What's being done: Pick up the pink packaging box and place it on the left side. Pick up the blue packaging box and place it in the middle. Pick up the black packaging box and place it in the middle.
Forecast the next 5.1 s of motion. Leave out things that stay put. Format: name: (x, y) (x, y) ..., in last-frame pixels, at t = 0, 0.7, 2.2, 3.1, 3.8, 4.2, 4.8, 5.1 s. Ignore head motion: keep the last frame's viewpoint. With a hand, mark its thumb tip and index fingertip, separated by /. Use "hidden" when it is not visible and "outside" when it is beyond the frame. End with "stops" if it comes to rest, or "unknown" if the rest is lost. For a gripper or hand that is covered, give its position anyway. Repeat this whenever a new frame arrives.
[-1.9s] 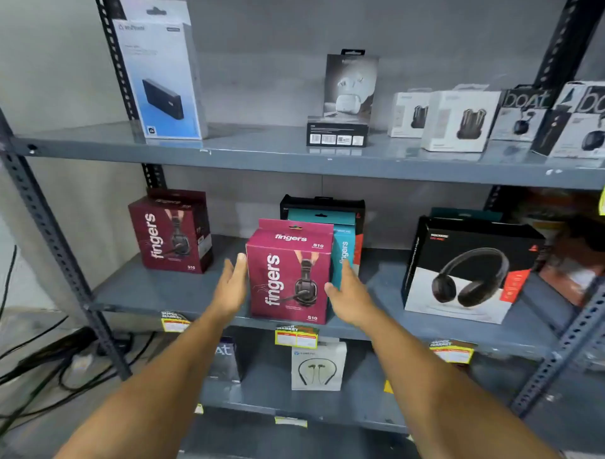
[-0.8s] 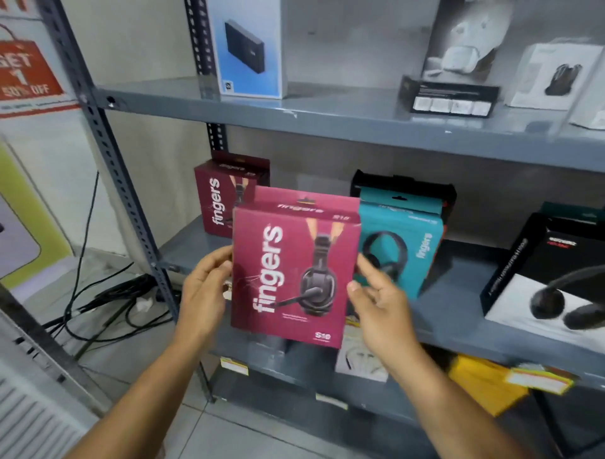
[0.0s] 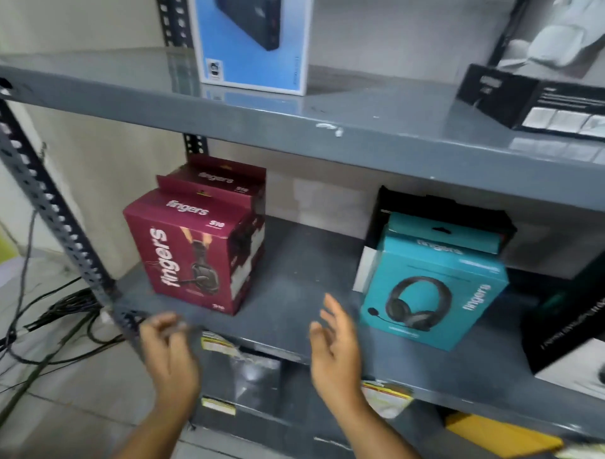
teal Fingers headset box: (430, 289) (452, 334) (285, 282) (285, 282) (285, 282) (285, 282) (284, 278) (289, 337)
black Rockerz headphone box: (572, 331) (572, 331) (572, 331) (576, 400) (442, 312) (439, 295) (463, 292) (463, 292)
left hand: (198, 333)/(199, 314) (373, 308)/(395, 283) (461, 422)/(470, 382) (539, 398)/(563, 351) (388, 323)/(402, 282) (372, 324)/(367, 289) (256, 333)/(232, 297) (222, 380)/(217, 339)
right hand: (331, 328)/(342, 301) (514, 337)/(514, 316) (585, 403)/(599, 389) outside (522, 368)/(540, 325) (482, 353)/(507, 316) (315, 295)/(334, 263) (346, 337)/(346, 306)

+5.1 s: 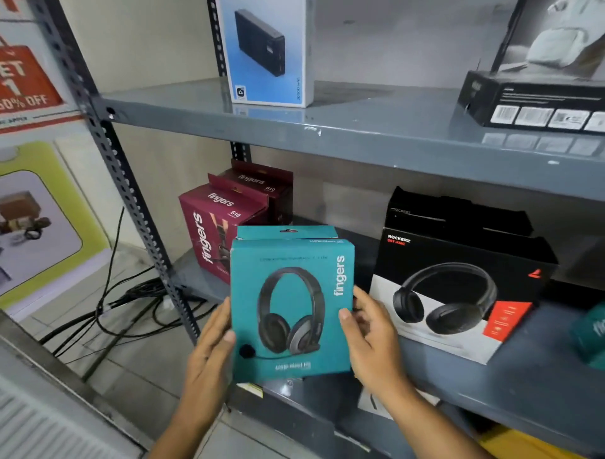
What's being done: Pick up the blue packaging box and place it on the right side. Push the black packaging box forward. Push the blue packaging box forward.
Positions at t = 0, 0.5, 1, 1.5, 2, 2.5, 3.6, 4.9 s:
teal Fingers headset box: (291, 305) (412, 356) outside outside outside outside outside outside
black Rockerz headphone box: (452, 293) (452, 293) (452, 293) (452, 293) (452, 293) (447, 289) (438, 290) (441, 285)
left hand: (235, 330)/(233, 296) (341, 362)/(351, 327) outside (593, 408)/(584, 365) (253, 316)/(241, 299) (388, 296)/(360, 252) (388, 284)/(391, 277) outside
right hand: (341, 311)/(344, 285) (523, 378)/(521, 337) outside outside (390, 365)/(391, 340) (544, 300)/(520, 294) (526, 311)/(489, 309) outside

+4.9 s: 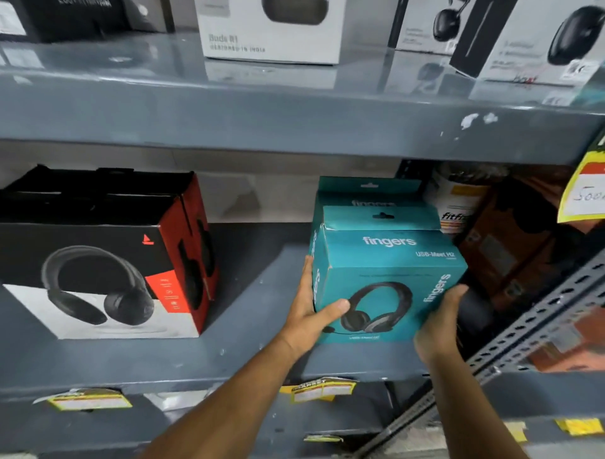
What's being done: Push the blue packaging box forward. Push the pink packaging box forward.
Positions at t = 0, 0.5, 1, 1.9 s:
left hand: (348, 306)/(317, 261) (324, 353)/(274, 286) outside outside
right hand: (456, 284)/(414, 271) (455, 318)/(440, 294) outside outside

